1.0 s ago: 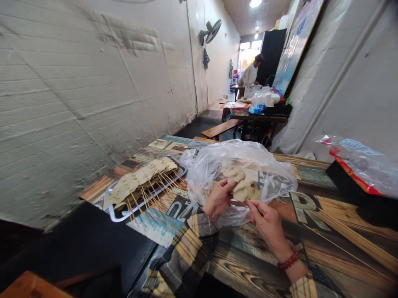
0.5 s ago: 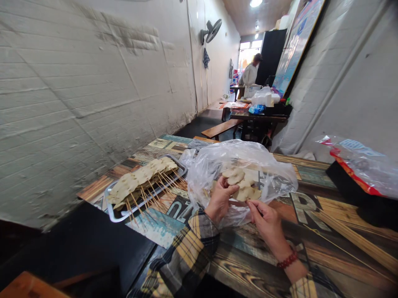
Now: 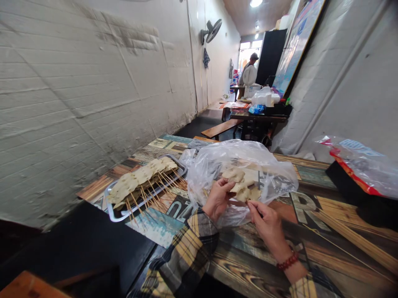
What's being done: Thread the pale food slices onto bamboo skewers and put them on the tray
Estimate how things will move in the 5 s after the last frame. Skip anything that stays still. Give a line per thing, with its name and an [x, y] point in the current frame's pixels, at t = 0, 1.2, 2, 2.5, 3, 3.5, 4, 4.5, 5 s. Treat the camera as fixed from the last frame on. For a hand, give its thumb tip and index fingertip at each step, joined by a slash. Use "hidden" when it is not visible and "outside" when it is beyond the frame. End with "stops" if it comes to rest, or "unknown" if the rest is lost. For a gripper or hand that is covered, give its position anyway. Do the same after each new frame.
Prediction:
left hand: [237, 183]/[235, 180] [239, 184]/[236, 176] [242, 185]/[238, 175] [244, 186]/[240, 178] [245, 188]/[244, 186] [248, 190]/[245, 186] [249, 188]/[247, 182] [248, 187]/[248, 187] [242, 179]/[247, 184]
right hand: [250, 205]/[245, 206] [250, 206]/[246, 204] [251, 207]/[246, 204] [249, 190]/[249, 187] [245, 192]/[243, 190] [247, 191]/[243, 193] [249, 191]/[247, 193] [248, 192]/[249, 189] [250, 191]/[249, 189]

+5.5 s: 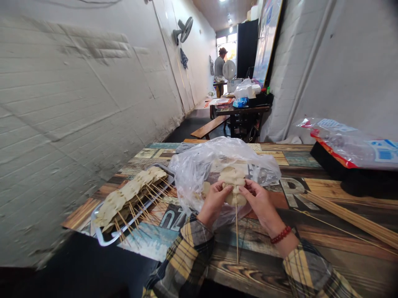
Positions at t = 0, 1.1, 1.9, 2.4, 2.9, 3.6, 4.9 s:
bamboo skewer loaded with pale slices: [234, 185] [228, 189] [224, 187] [229, 184] stops
left hand: [235, 186]/[236, 185] [222, 180]/[218, 178] [218, 178]/[216, 174] [224, 180]/[233, 182] [227, 183]/[230, 180] [229, 183]/[232, 182] [218, 179]/[219, 180]
right hand: [239, 186]/[238, 182] [247, 188]/[243, 188] [230, 209]/[230, 213] [236, 201]/[234, 204] [233, 202]/[233, 205] [233, 202]/[234, 209] [235, 201]/[234, 206]

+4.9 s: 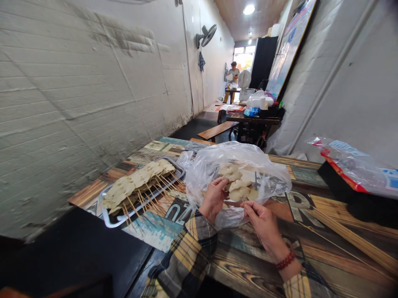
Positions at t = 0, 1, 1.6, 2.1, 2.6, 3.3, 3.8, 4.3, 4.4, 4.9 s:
bamboo skewer loaded with pale slices: [236, 185] [236, 186] [238, 184] [240, 184] [231, 189] [135, 221] [96, 199] [123, 187] [124, 187] [135, 181]
left hand: [231, 179]/[230, 181] [234, 184]/[232, 179] [235, 185]/[229, 177] [233, 180]/[233, 183] [218, 174]/[230, 175] [156, 206]/[163, 196] [123, 185]/[125, 183] [112, 192]/[114, 190] [114, 191]/[118, 188] [145, 192]/[150, 182]
right hand: [244, 204]/[240, 208] [243, 204]/[240, 209] [246, 202]/[242, 206] [246, 203]/[242, 206] [244, 207]/[240, 211] [185, 239]/[187, 234] [149, 214]/[156, 211] [163, 197]/[163, 200] [164, 198]/[163, 199] [168, 193]/[167, 194]

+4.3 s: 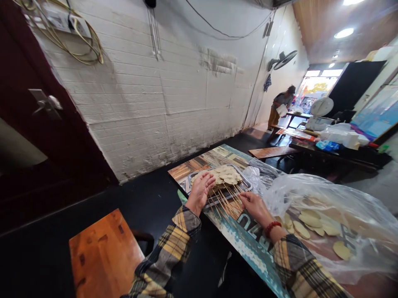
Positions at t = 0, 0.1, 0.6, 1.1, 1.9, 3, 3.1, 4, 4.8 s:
bamboo skewer loaded with pale slices: [224, 175] [225, 175] [229, 174] [232, 174] [233, 173] [265, 180] [265, 180] [265, 180] hidden
left hand: [211, 175]/[210, 174] [212, 175]/[213, 174] [224, 185]/[228, 178] [226, 182]/[228, 177] [226, 171]/[226, 168] [308, 216]/[290, 204] [345, 240]/[321, 225] outside outside
right hand: [241, 197]/[237, 199] [242, 197]/[237, 198] [245, 195]/[241, 195] [245, 198]/[241, 196] [245, 196]/[241, 198] outside outside outside outside

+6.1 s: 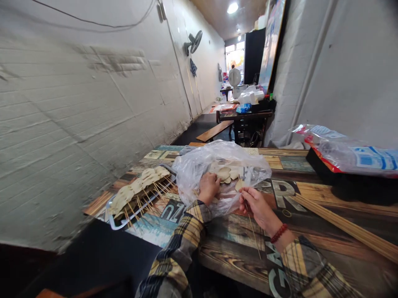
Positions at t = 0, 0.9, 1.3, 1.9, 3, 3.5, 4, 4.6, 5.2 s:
thin bamboo skewer: hidden [252, 223] [244, 206] [234, 197] stops
small bunch of pale round slices: [217, 179] [223, 184] [225, 177] [222, 181] [223, 179] [224, 180] [227, 185] stops
left hand: [220, 180]/[218, 179] [222, 188]/[221, 185] [227, 184]/[225, 182] [222, 181]/[223, 181] [225, 182]/[225, 181] [227, 184]/[225, 183] [228, 185]/[226, 184] [224, 183]/[224, 188] [224, 184]/[224, 189]

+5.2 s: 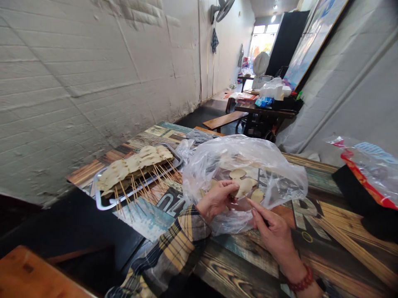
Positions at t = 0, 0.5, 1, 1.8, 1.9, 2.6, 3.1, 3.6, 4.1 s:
small bunch of pale round slices: [244, 187] [245, 187] [247, 187] [247, 188] [247, 188] [246, 190] [242, 186] [243, 187] [250, 196]
left hand: [243, 187]/[239, 192] [243, 186]/[241, 194] [245, 188]/[242, 194] [245, 187]/[243, 193] [245, 188]/[242, 194] [246, 188]/[244, 193] [242, 182]/[237, 192] [244, 184]/[237, 194] [253, 193]/[246, 203]
right hand: [254, 212]/[247, 202] [254, 211]/[248, 201] [254, 210]/[247, 200] [254, 209]/[246, 200] [254, 209]/[247, 201] [251, 206]/[244, 202] [250, 211]/[244, 209] stops

